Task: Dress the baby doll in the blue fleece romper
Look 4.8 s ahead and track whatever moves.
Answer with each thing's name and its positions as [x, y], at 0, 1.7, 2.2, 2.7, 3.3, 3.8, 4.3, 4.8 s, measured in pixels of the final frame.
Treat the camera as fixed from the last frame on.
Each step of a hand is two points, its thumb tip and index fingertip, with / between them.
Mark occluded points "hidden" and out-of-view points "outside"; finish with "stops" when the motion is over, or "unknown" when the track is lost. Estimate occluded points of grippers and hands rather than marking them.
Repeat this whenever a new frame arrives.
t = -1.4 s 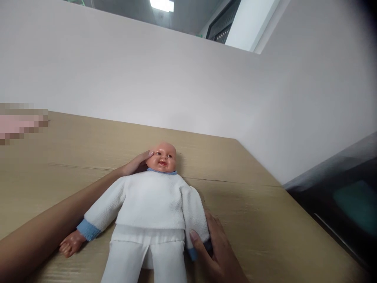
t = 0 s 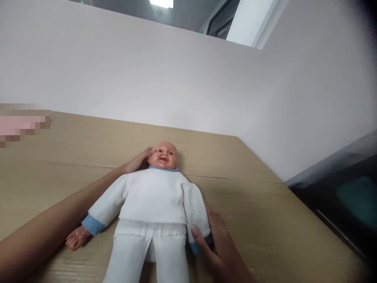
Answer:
blue fleece romper: hidden outside outside hidden hidden hidden outside [166, 247]
right hand: [194, 225]/[192, 209] outside outside unknown

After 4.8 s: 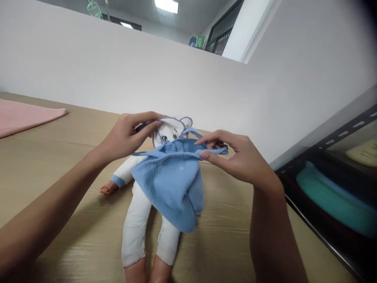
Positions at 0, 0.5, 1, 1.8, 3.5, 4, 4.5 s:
blue fleece romper: [172, 177] [184, 194] [156, 189] [161, 180] [167, 192] [172, 186] [172, 175]
left hand: [163, 121]/[167, 123] [193, 156]/[190, 152] [169, 138]/[164, 143] [147, 114]/[148, 115] [162, 171]/[168, 169] [158, 160]/[153, 166] [146, 170]/[147, 172]
right hand: [197, 153]/[196, 146] [193, 148]/[198, 147] [192, 168]/[182, 154] [189, 154]/[189, 155] [174, 192]/[158, 166] [191, 193]/[165, 173] unknown

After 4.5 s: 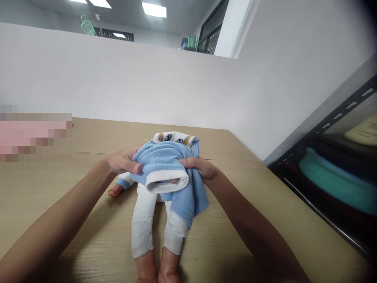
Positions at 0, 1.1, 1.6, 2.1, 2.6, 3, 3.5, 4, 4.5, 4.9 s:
blue fleece romper: [171, 171] [166, 227] [164, 198] [152, 248] [148, 248] [156, 225] [165, 217] [167, 213] [171, 219] [169, 217]
left hand: [144, 167]/[147, 171] [150, 215]/[150, 197] [156, 190]/[152, 176] [142, 234]/[138, 223] [136, 234]/[139, 217] [136, 218]/[140, 210] [133, 203]/[138, 200] [161, 193]/[161, 174] [171, 200]/[176, 187] [169, 200]/[175, 194]

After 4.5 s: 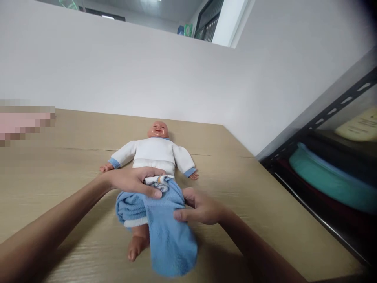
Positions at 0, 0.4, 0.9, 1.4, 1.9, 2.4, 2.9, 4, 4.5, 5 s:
blue fleece romper: [161, 220] [159, 218] [158, 211] [157, 202] [158, 199] [162, 221] [170, 226] [167, 225] [165, 212] [156, 212]
left hand: [161, 199]/[168, 185] [160, 200]/[167, 191] [148, 211]/[161, 204] [162, 195]/[166, 193] [165, 181]/[169, 183] [162, 223]/[166, 204] [163, 219]/[165, 205] [165, 220]/[172, 196] [162, 219]/[168, 201] [168, 212]/[164, 194]
right hand: [173, 215]/[174, 212] [179, 232]/[162, 216] [180, 201]/[168, 201] [180, 209]/[174, 209] [169, 200]/[167, 182] [161, 231]/[164, 209] [179, 236]/[181, 225] [174, 237]/[182, 216] [184, 220]/[183, 206] [183, 211]/[183, 200]

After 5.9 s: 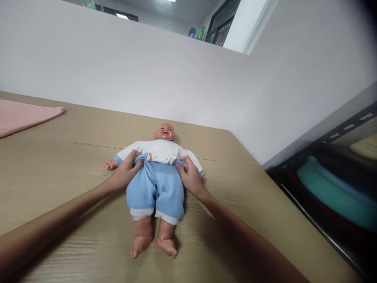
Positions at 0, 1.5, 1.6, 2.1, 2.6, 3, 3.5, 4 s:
left hand: [145, 160]/[142, 163] [143, 154]/[145, 154] [145, 157]/[143, 158] [145, 159]/[146, 161] [142, 155]/[142, 159] [135, 149]/[133, 155] [135, 150]/[135, 155] [136, 153]/[139, 156]
right hand: [175, 161]/[177, 162] [180, 164]/[175, 162] [176, 164]/[174, 162] [178, 161]/[176, 168] [183, 159]/[183, 162] [183, 161]/[184, 160] [142, 136]/[138, 135] [130, 146]/[124, 141]

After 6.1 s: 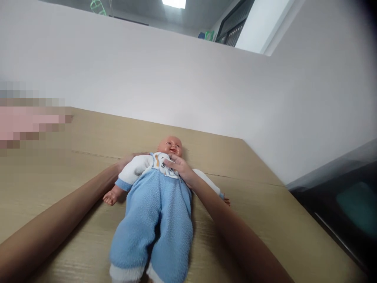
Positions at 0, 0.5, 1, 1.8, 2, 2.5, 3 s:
blue fleece romper: [159, 211] [159, 211] [165, 214] [164, 215] [163, 221] stops
right hand: [162, 161]/[159, 157] [161, 160]/[162, 157] [171, 170]/[173, 170] [189, 178]/[190, 172] [212, 204]/[208, 182] [211, 176]/[218, 167] [185, 185]/[192, 181]

